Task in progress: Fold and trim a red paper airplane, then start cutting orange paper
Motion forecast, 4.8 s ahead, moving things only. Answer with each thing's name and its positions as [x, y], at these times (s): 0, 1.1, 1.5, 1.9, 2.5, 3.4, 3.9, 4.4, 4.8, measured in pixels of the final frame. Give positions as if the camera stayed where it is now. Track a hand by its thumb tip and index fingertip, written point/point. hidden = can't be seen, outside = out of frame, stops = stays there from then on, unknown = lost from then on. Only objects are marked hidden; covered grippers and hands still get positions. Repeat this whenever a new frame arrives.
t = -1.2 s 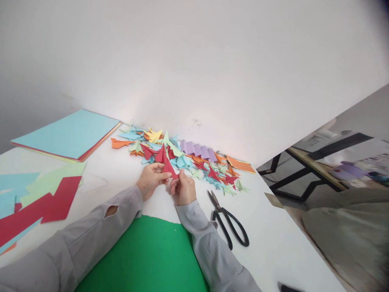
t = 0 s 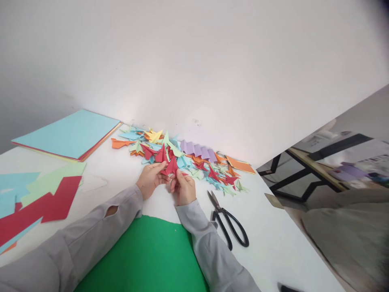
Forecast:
left hand: [168, 162]/[168, 166] [174, 175]/[170, 168] [172, 172]/[169, 169] [173, 172]/[169, 169] [175, 174]/[169, 167] [174, 170]/[170, 170] [166, 161]/[167, 165] stops
right hand: [177, 168]/[171, 178] [186, 166]/[172, 178] [183, 167]/[173, 177] [180, 168]/[174, 181] [175, 170]/[177, 179] [171, 172]/[170, 172] [169, 173]/[169, 174] stops

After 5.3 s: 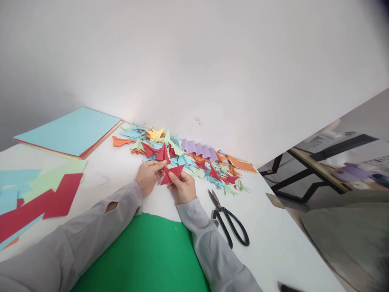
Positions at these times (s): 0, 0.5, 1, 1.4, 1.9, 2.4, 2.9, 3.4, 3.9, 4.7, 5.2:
folded red paper: [171, 173] [172, 173] [168, 168] [167, 165] [167, 165] [169, 166] [171, 170] [172, 168] [174, 171] [170, 168] [170, 168]
left hand: [167, 161]/[163, 167] [174, 166]/[170, 173] [174, 167]/[170, 170] [175, 168]/[171, 172] [170, 161]/[169, 167] [174, 167]/[168, 174] [172, 163]/[168, 176] [174, 166]/[169, 175] [177, 177]/[174, 174] [172, 168]/[165, 162] [173, 169]/[167, 165]
right hand: [169, 172]/[169, 173] [169, 172]/[169, 174] [171, 171]/[172, 176] [172, 170]/[171, 172] [181, 166]/[171, 171] [169, 171]/[169, 176] [164, 175]/[166, 183] [167, 172]/[167, 182] [176, 168]/[177, 173] [167, 173]/[170, 181] [167, 173]/[171, 180]

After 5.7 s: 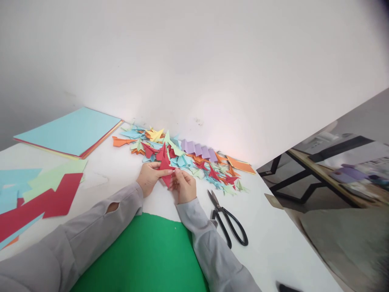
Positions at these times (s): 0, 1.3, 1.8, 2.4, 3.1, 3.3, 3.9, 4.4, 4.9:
folded red paper: [167, 170] [173, 169] [174, 169] [172, 168] [169, 165] [169, 165] [171, 163] [174, 164] [175, 165]
black-handled scissors: [226, 217] [226, 217] [226, 217] [226, 217] [220, 215] [221, 217] [188, 207] [184, 212] [183, 210]
right hand: [175, 168]/[172, 176] [181, 166]/[178, 173] [177, 169]/[176, 173] [169, 174]/[171, 172] [226, 225]/[226, 214] [219, 220]/[221, 211] [183, 199]/[178, 191] [178, 203]/[174, 198] [178, 201]/[172, 200]

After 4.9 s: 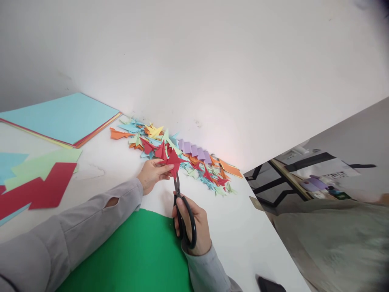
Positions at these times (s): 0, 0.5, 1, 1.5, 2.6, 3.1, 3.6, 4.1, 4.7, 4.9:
right hand: [177, 198]/[169, 197] [176, 197]/[169, 196] [176, 197]/[168, 196] [175, 197]/[169, 197] [176, 198]/[170, 194] [176, 197]/[169, 197] [175, 198]/[170, 202] [174, 198]/[170, 207] [174, 200]/[169, 199] [174, 199]/[170, 197]

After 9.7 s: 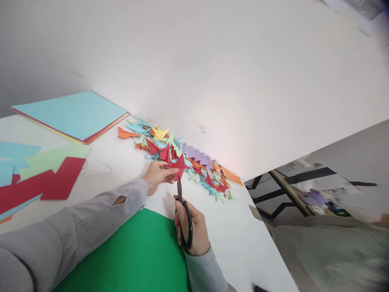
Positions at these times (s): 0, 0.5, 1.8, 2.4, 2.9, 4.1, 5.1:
folded red paper: [180, 165] [181, 165] [174, 161] [173, 159] [182, 169] [177, 168] [179, 179]
black-handled scissors: [182, 208] [182, 208] [185, 211] [207, 200] [222, 210] stops
left hand: [182, 170]/[175, 169] [182, 170]/[175, 169] [176, 164]/[172, 163] [176, 164]/[173, 162] [183, 174]/[177, 171] [182, 170]/[181, 171] [186, 182]/[181, 178]
right hand: [177, 200]/[172, 196] [176, 200]/[171, 196] [178, 202]/[182, 194] [197, 201]/[202, 196] [190, 189]/[190, 176] [183, 177]/[181, 176] [186, 177]/[182, 178]

